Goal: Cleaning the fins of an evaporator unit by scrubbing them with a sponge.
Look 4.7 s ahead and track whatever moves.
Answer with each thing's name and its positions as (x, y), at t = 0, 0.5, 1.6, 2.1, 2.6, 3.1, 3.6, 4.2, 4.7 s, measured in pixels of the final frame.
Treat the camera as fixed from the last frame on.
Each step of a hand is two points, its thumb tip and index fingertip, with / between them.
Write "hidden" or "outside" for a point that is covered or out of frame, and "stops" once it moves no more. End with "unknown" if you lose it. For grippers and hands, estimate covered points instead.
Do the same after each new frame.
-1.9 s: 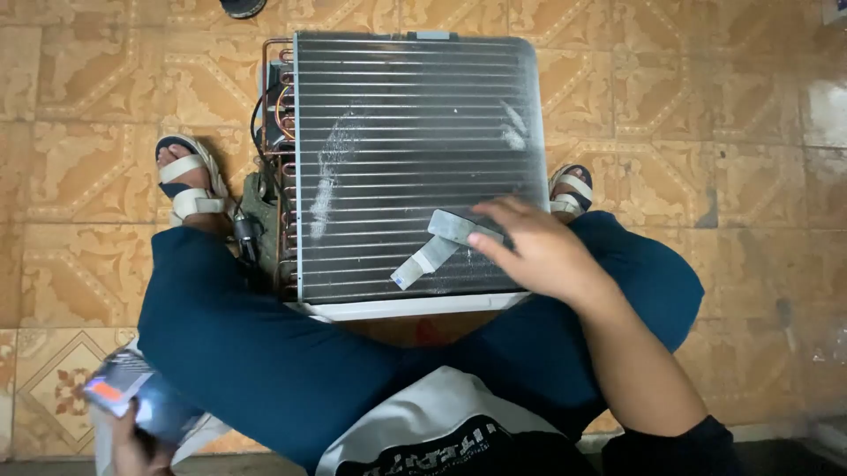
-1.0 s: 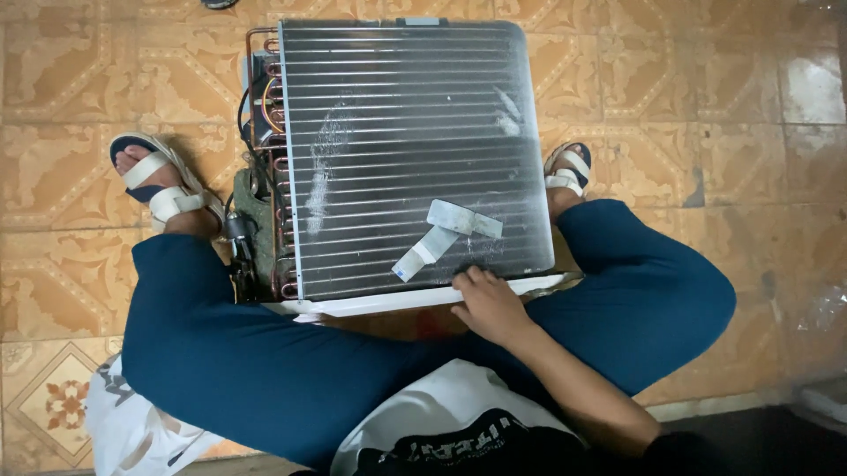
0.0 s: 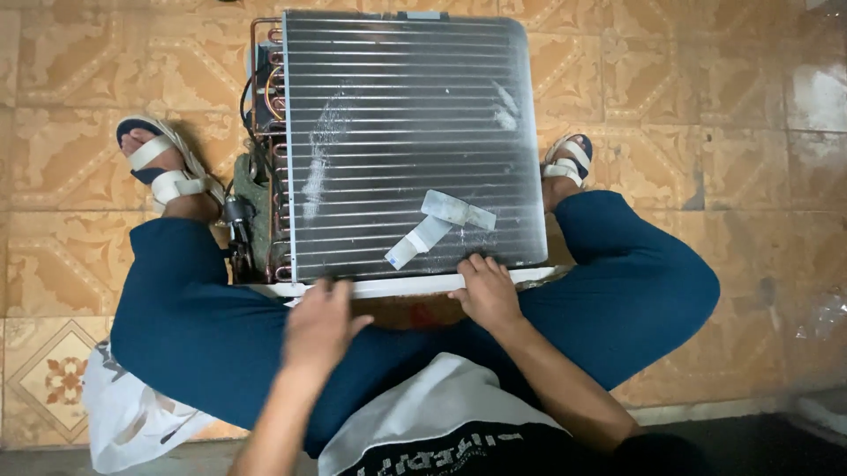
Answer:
left hand: (366, 320)/(347, 295) (364, 291)/(365, 272) (369, 298)/(362, 281) (354, 280)/(357, 281) (363, 274)/(351, 273) (275, 288)/(274, 273) (283, 309)/(273, 291) (285, 301)/(279, 267) (279, 298)/(283, 275)
right hand: (452, 294)/(461, 275) (458, 281)/(465, 260) (455, 283)/(464, 262) (447, 275)/(451, 267) (448, 278)/(452, 266) (449, 278)/(457, 270) (462, 273)/(469, 265) (448, 277)/(453, 267) (451, 279)/(453, 270)

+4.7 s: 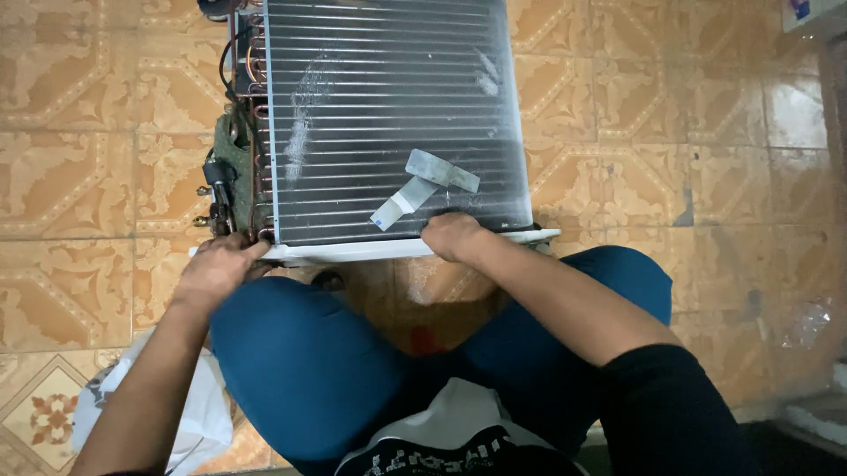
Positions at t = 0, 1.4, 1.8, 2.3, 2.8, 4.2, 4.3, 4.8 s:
flat rectangular metal strip: (442, 171) (434, 197) (466, 153) (474, 191) (478, 187) (497, 205) (497, 202) (501, 193)
bent metal strip with blue mark: (404, 202) (404, 202) (407, 209) (411, 198) (411, 201) (420, 204) (424, 203) (430, 205)
left hand: (263, 273)/(267, 250) (349, 207)/(331, 209) (389, 217)/(373, 220) (403, 204)/(402, 203) (409, 210)/(410, 197) (431, 199)/(426, 188) (438, 199)/(430, 189) (451, 215)/(442, 209)
right hand: (439, 252)/(442, 243) (428, 206)/(444, 187) (476, 163)/(459, 139) (458, 191)/(477, 192) (462, 194)/(464, 188) (473, 195)/(470, 198) (472, 199)/(467, 201) (469, 193)/(479, 190)

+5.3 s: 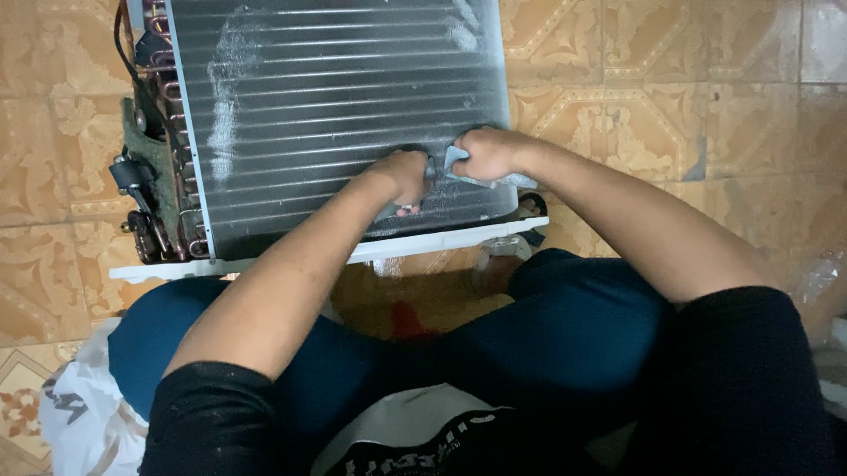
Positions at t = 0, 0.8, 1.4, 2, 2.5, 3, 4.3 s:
bent metal strip with blue mark: (405, 192) (411, 195) (411, 197) (411, 194) (412, 200) (411, 201) (377, 191)
left hand: (424, 195)/(417, 200) (438, 196)/(431, 185) (433, 190)/(429, 188) (433, 190)/(432, 193) (433, 196)/(431, 188) (431, 198)/(431, 187) (383, 194)/(390, 187)
right hand: (451, 172)/(468, 168) (453, 176)/(469, 171) (454, 181)/(472, 176) (455, 180)/(477, 176) (455, 183)/(474, 181) (454, 180)/(471, 180) (434, 156)/(451, 173)

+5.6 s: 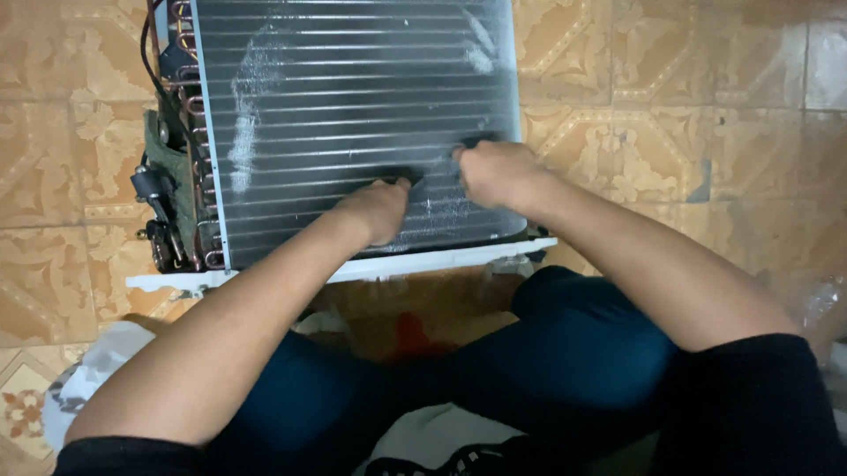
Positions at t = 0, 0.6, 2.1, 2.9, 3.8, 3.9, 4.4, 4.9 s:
flat rectangular metal strip: (484, 172) (476, 191) (480, 202) (481, 204) (475, 210) (476, 203) (475, 208) (479, 212)
bent metal strip with blue mark: (400, 201) (389, 203) (400, 217) (403, 217) (402, 215) (401, 212) (399, 213) (400, 220)
left hand: (387, 212)/(400, 190) (404, 197)/(405, 190) (420, 215)/(421, 200) (421, 213)/(423, 199) (421, 210)/(422, 196) (425, 213)/(427, 196) (429, 217)/(421, 205) (424, 224)/(422, 213)
right hand: (465, 184)/(473, 184) (451, 189)/(464, 189) (451, 195)/(466, 202) (448, 196)/(463, 204) (440, 203)/(461, 220) (442, 196)/(460, 210) (447, 204)/(460, 208) (446, 205)/(462, 216)

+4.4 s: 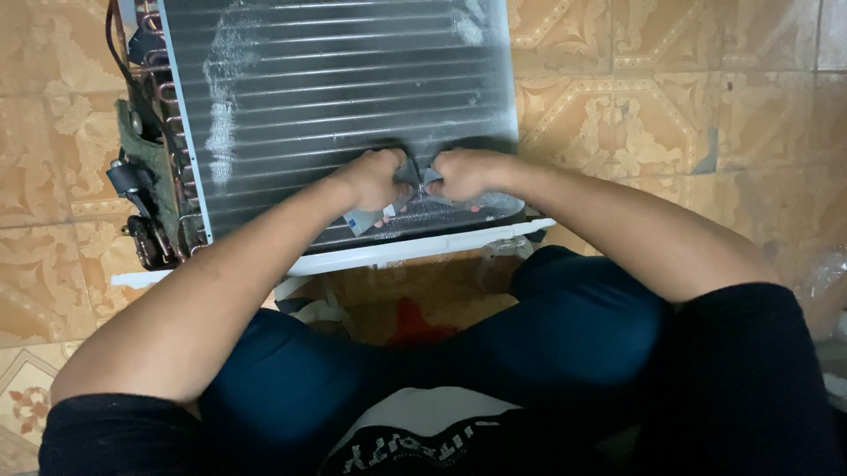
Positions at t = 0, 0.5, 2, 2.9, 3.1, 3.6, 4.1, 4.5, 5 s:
bent metal strip with blue mark: (384, 198) (386, 206) (391, 209) (387, 197) (389, 200) (394, 206) (400, 208) stops
left hand: (414, 201)/(406, 189) (410, 209)/(408, 198) (412, 200)/(416, 189) (414, 203)/(412, 192) (415, 204)/(413, 190) (423, 215)/(424, 204) (429, 210)/(430, 199) stops
right hand: (434, 187)/(448, 190) (433, 188)/(451, 199) (431, 190)/(447, 203) (440, 177)/(456, 191) (438, 178)/(457, 191) (455, 184)/(464, 191) stops

